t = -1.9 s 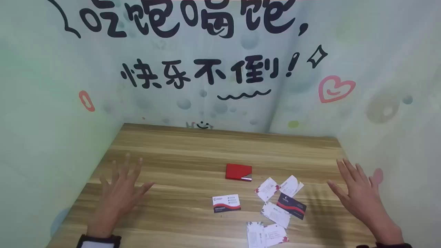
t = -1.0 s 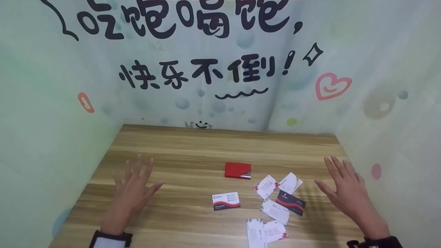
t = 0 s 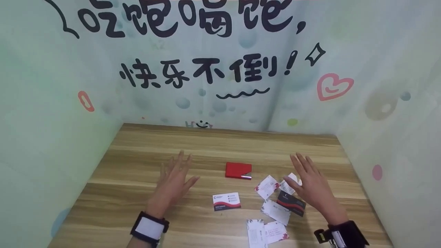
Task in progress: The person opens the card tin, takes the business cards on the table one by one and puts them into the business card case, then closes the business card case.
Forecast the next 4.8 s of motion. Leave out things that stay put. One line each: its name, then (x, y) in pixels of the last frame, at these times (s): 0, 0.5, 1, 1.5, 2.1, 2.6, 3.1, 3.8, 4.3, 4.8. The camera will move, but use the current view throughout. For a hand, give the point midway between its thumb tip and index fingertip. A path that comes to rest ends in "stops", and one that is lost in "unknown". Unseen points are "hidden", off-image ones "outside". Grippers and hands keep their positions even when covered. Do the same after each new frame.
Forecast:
left hand: (193, 161) (208, 161) (229, 164) (237, 168) (239, 170) (240, 167) (239, 167) (238, 167) (240, 161) (234, 153)
right hand: (287, 162) (277, 162) (264, 162) (258, 164) (251, 170) (247, 174) stops

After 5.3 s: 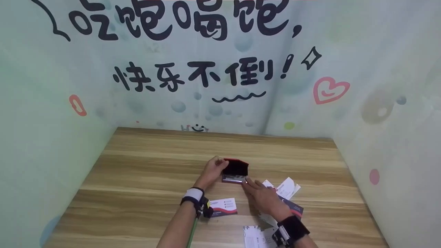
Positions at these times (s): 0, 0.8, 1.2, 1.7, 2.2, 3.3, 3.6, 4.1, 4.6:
white business card with red and dark wave: (223, 207) (223, 207) (223, 207) (223, 207) (223, 207) (221, 208) (221, 208) (223, 210) (233, 197)
right hand: (244, 183) (243, 183) (243, 183) (242, 183) (232, 194) (224, 201) (226, 203) (227, 205) (237, 192)

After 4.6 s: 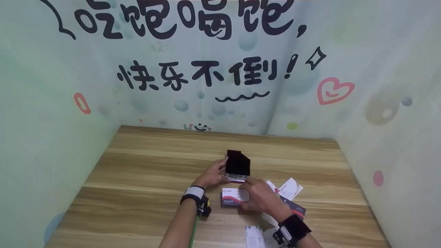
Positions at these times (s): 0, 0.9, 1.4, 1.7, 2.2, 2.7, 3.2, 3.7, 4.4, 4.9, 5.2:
white business card with red and dark wave: (235, 197) (240, 170) (239, 165) (236, 165) (236, 165) (235, 167) (235, 170) (235, 173) stops
right hand: (239, 192) (244, 165) (244, 160) (241, 160) (239, 160) (239, 163) (236, 166) (237, 170) (237, 173) (235, 171) (239, 176)

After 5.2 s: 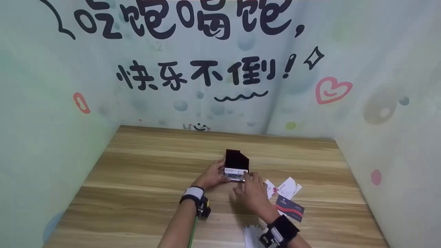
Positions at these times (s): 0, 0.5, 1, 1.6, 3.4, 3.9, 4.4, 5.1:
white business card with dark leaf pattern: (253, 237) (253, 237) (253, 237) (253, 237) hidden hidden (244, 230) (243, 220)
right hand: (238, 175) (242, 187) (249, 203) (252, 226) unknown

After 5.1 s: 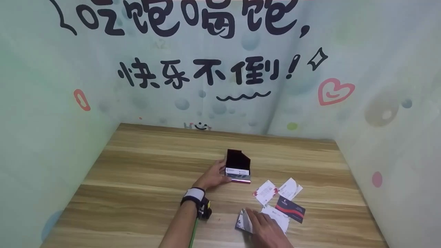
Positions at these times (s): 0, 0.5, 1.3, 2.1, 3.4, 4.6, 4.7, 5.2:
white business card with dark leaf pattern: (245, 221) (245, 208) (242, 186) (235, 173) (233, 166) (232, 171) stops
right hand: (247, 216) (249, 203) (248, 179) (240, 166) (237, 161) (235, 168) stops

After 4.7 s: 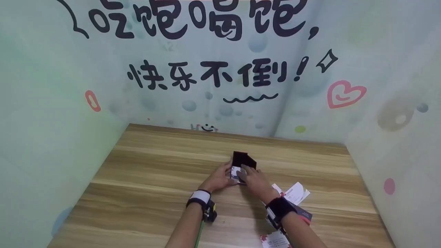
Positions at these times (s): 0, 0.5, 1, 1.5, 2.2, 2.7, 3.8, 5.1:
right hand: (241, 171) (240, 173) (241, 174) (241, 177) (247, 187) (262, 204) (269, 239) (266, 235)

